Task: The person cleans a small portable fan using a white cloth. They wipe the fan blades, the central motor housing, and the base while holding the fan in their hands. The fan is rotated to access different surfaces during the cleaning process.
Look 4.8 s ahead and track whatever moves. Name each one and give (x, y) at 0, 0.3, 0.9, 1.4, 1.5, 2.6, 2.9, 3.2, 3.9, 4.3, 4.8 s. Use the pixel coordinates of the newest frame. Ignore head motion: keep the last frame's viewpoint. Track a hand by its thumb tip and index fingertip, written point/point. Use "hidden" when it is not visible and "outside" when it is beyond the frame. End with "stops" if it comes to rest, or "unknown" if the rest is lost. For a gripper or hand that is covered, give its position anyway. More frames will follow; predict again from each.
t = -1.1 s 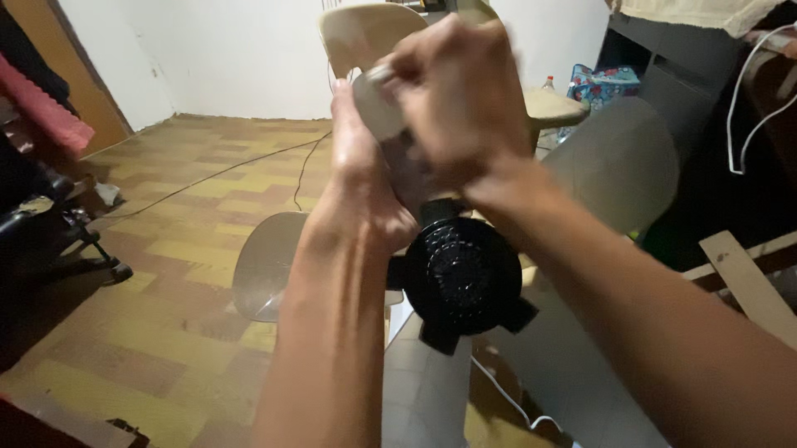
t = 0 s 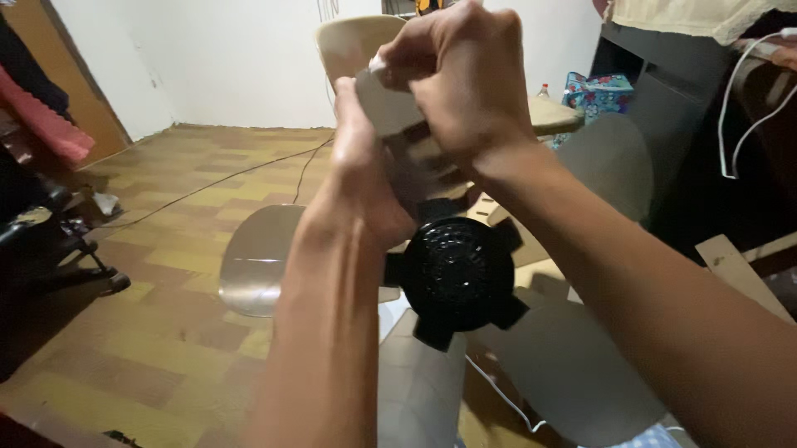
fan blade assembly with black hub: (457, 271) (446, 277) (428, 269) (447, 275) (443, 278) (433, 276) (449, 263) (417, 252) (459, 272) (429, 253) (407, 253)
small white cloth: (377, 63) (373, 137) (388, 170) (393, 114) (391, 122) (377, 171) (362, 79) (365, 149) (397, 67) (358, 133) (353, 175)
left hand: (342, 83)/(437, 111) (337, 85)/(429, 117) (325, 95)/(414, 110) (325, 84)/(425, 100) (316, 88)/(418, 99) (308, 82)/(410, 89) (314, 65)/(415, 66) (287, 76)/(388, 77) (328, 78)/(441, 86) (310, 57)/(426, 74) (276, 64)/(374, 69)
right hand: (384, 64)/(373, 57) (396, 142)/(376, 133) (426, 181)/(400, 175) (410, 118)/(400, 109) (397, 137)/(395, 109) (391, 178)/(379, 175) (401, 69)/(366, 58) (417, 166)/(389, 150) (356, 75)/(351, 57) (386, 129)/(359, 112) (383, 171)/(350, 155)

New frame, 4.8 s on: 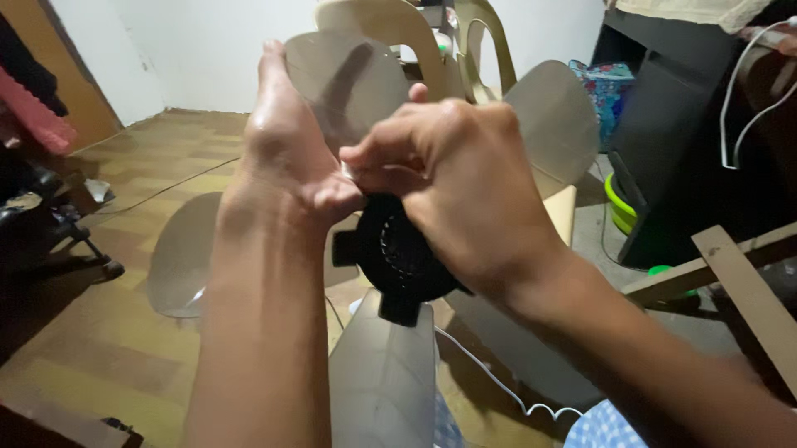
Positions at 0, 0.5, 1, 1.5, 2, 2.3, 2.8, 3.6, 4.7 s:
fan blade assembly with black hub: (405, 249) (423, 249) (434, 253) (451, 254) (418, 249) (427, 249) (441, 252) (426, 248) (390, 242)
small white cloth: (347, 168) (341, 147) (335, 99) (340, 41) (326, 104) (362, 64) (366, 77) (374, 98) hidden
left hand: (265, 50)/(370, 56) (269, 53)/(390, 50) (282, 28)/(423, 44) (304, 56)/(402, 65) (263, 37)/(387, 45) (267, 52)/(370, 62) (300, 56)/(404, 75) (276, 63)/(383, 59) (243, 54)/(351, 51)
right hand: (379, 164)/(345, 147) (364, 156)/(345, 148) (360, 92)/(337, 86) (357, 33)/(346, 29) (358, 111)/(334, 94) (367, 60)/(364, 58) (350, 31)/(329, 21) (410, 85)/(377, 88) (373, 162)/(356, 175)

